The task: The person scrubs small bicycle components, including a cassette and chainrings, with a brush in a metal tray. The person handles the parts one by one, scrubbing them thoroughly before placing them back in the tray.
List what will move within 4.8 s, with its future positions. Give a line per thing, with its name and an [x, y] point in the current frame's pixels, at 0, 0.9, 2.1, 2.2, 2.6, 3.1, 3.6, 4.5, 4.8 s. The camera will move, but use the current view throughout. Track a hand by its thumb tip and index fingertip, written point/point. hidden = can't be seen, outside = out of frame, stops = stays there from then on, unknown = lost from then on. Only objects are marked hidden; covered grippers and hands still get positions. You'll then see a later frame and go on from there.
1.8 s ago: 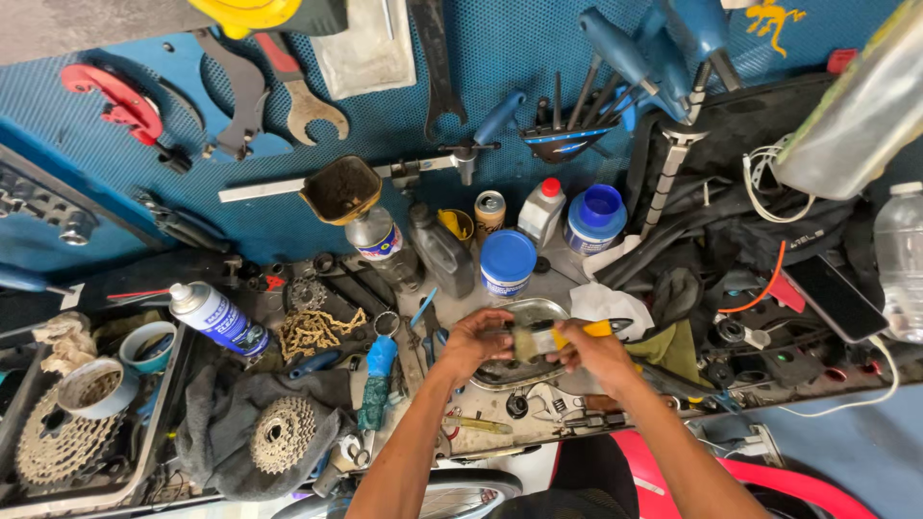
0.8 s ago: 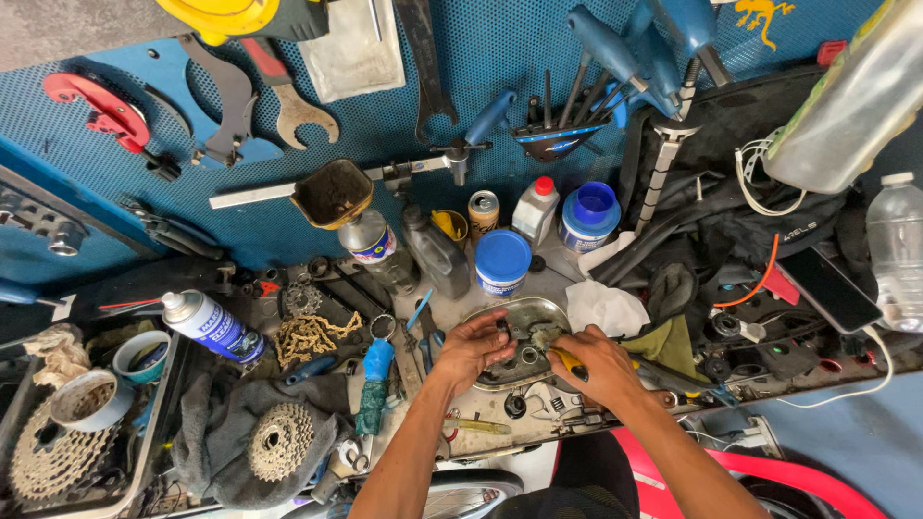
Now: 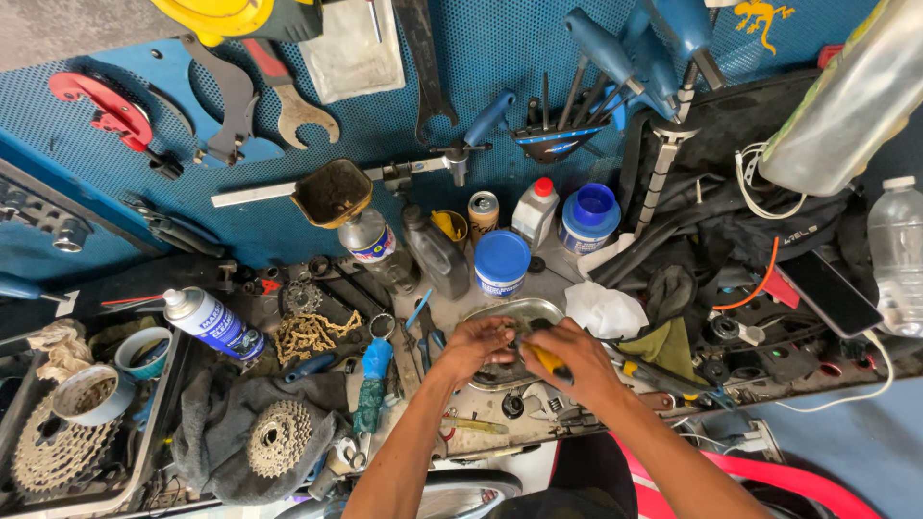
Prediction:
yellow-handled brush: [544, 358] [547, 352] [572, 354] [576, 346] [589, 350] [583, 347] [567, 347] [553, 337] [571, 340]
small black hub part: [511, 343] [511, 343] [497, 341] [495, 334] [513, 301] [503, 322] [296, 385] [257, 425] [244, 437]
left hand: [510, 333]/[513, 322] [514, 360]/[503, 302] [506, 347]/[483, 306] [506, 348]/[491, 305] [524, 323]/[508, 282] [512, 334]/[500, 299] [318, 385]/[287, 373] [471, 366]/[473, 352] [512, 366]/[521, 340]
right hand: [527, 359]/[526, 344] [530, 353]/[531, 340] [553, 348]/[557, 339] [559, 345]/[563, 339] [571, 342]/[574, 333] [570, 345]/[574, 335] [548, 344]/[552, 334] [541, 339]/[545, 324] [557, 342]/[562, 328]

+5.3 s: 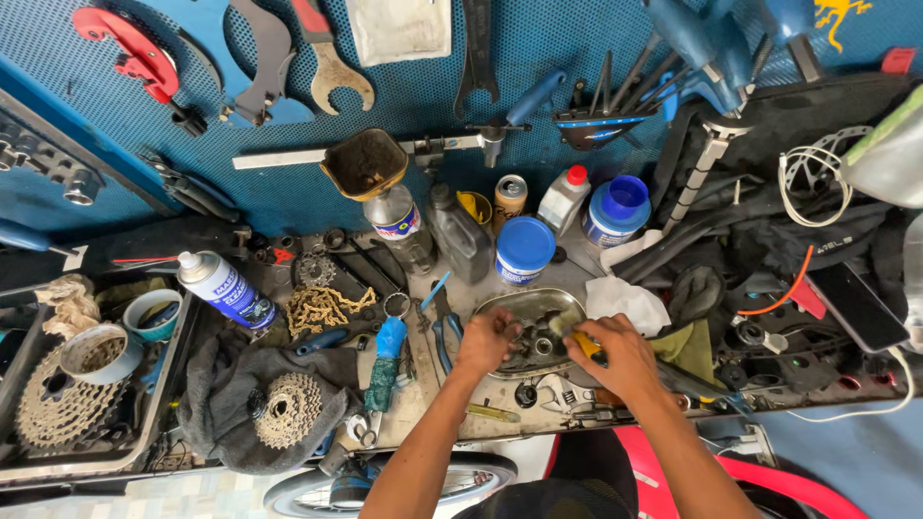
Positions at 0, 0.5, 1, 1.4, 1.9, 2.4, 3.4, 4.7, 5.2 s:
right hand: [567, 346]/[576, 332] [558, 323]/[561, 317] [558, 328]/[561, 323] [559, 325]/[564, 324] [555, 327]/[562, 322] [568, 328]/[573, 318] [558, 320]/[562, 322] [549, 325]/[549, 316] [549, 335]/[552, 323]

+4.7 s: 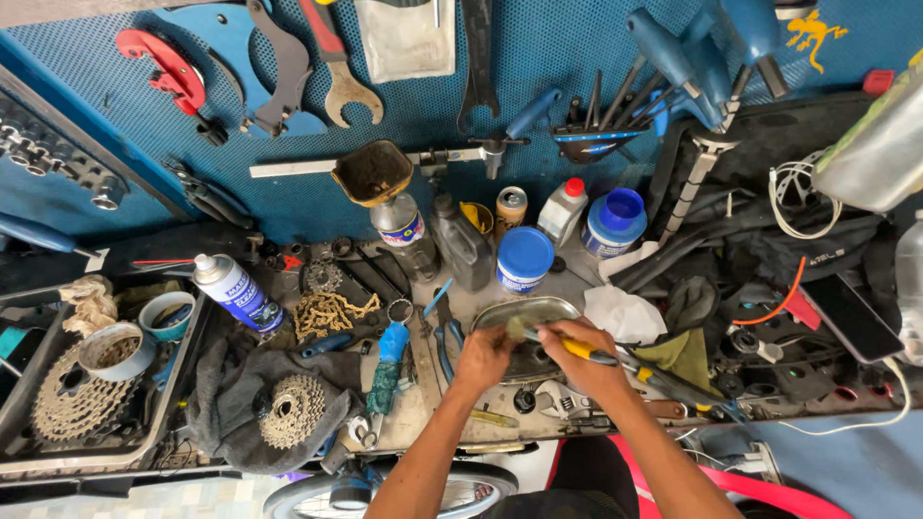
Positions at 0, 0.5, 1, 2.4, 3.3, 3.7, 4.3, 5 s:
yellow-handled brush: [565, 345] [568, 352] [559, 360] [575, 337] [588, 344] [581, 339] [585, 332] [574, 338]
right hand: [550, 335]/[551, 327] [550, 343]/[553, 332] [540, 352]/[545, 341] [554, 326]/[557, 331] [568, 347]/[573, 333] [553, 329]/[562, 341] [558, 315]/[567, 331] [556, 325]/[564, 336]

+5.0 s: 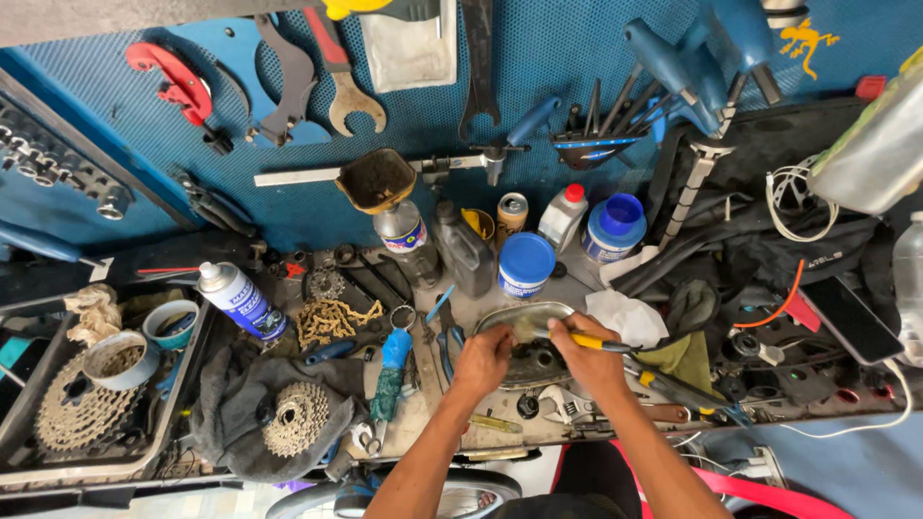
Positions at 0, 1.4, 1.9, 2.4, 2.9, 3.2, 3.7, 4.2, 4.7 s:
yellow-handled brush: [575, 339] [567, 349] [578, 348] [573, 353] [561, 362] [576, 357] [570, 339] [579, 346] [575, 356]
left hand: [507, 344]/[511, 336] [510, 338]/[516, 322] [516, 336]/[520, 321] [506, 329]/[509, 324] [506, 334]/[510, 338] [509, 339]/[515, 341] [511, 344]/[514, 316] stops
right hand: [557, 326]/[565, 337] [554, 337]/[555, 339] [555, 338]/[556, 334] [558, 351]/[558, 341] [550, 367]/[549, 351] [559, 358]/[558, 347] [548, 335]/[550, 336] [559, 326]/[557, 334] [555, 346]/[558, 340]

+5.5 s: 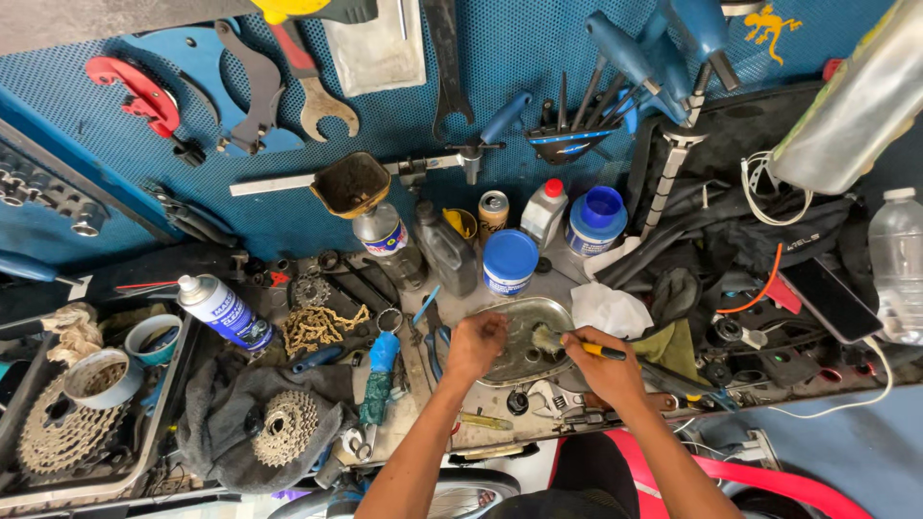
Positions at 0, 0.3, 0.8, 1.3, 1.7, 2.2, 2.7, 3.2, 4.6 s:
yellow-handled brush: [580, 345] [587, 349] [581, 346] [568, 341] [552, 337] [577, 332] [597, 333] [599, 331] [546, 360]
small silver sprocket: [498, 330] [513, 302] [397, 336] [299, 365] [234, 421] stops
small metal ring: [532, 355] [532, 355] [532, 355] [532, 355] [532, 355] [532, 355] hidden hidden [502, 335]
left hand: [506, 326]/[507, 315] [514, 313]/[509, 300] [517, 323]/[514, 310] [284, 377]/[285, 369] [216, 415]/[212, 420] [517, 364]/[507, 335] [539, 369]/[547, 338] [532, 365]/[552, 352] [502, 332]/[503, 322]
right hand: [566, 339]/[570, 339] [572, 340]/[574, 341] [569, 342]/[571, 339] [550, 336]/[557, 335] [534, 334]/[543, 332] [563, 327]/[567, 324] [580, 324]/[584, 323] [586, 322]/[587, 321] [530, 359]/[533, 342]

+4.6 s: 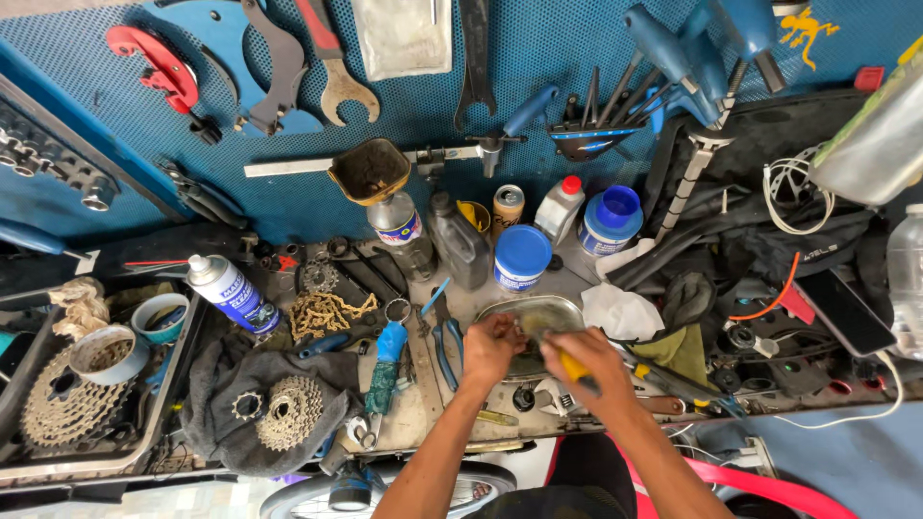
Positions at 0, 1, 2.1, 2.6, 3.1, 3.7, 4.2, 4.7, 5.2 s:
yellow-handled brush: [562, 358] [575, 357] [573, 351] [582, 333] [571, 345] [572, 345] [578, 351] [579, 353] [554, 346]
right hand: [547, 355]/[550, 338] [562, 366]/[571, 346] [560, 353]/[571, 338] [558, 323]/[561, 326] [556, 330]/[553, 332] [550, 342]/[551, 330] [558, 345]/[556, 329] [562, 362]/[571, 347] [539, 348]/[535, 328]

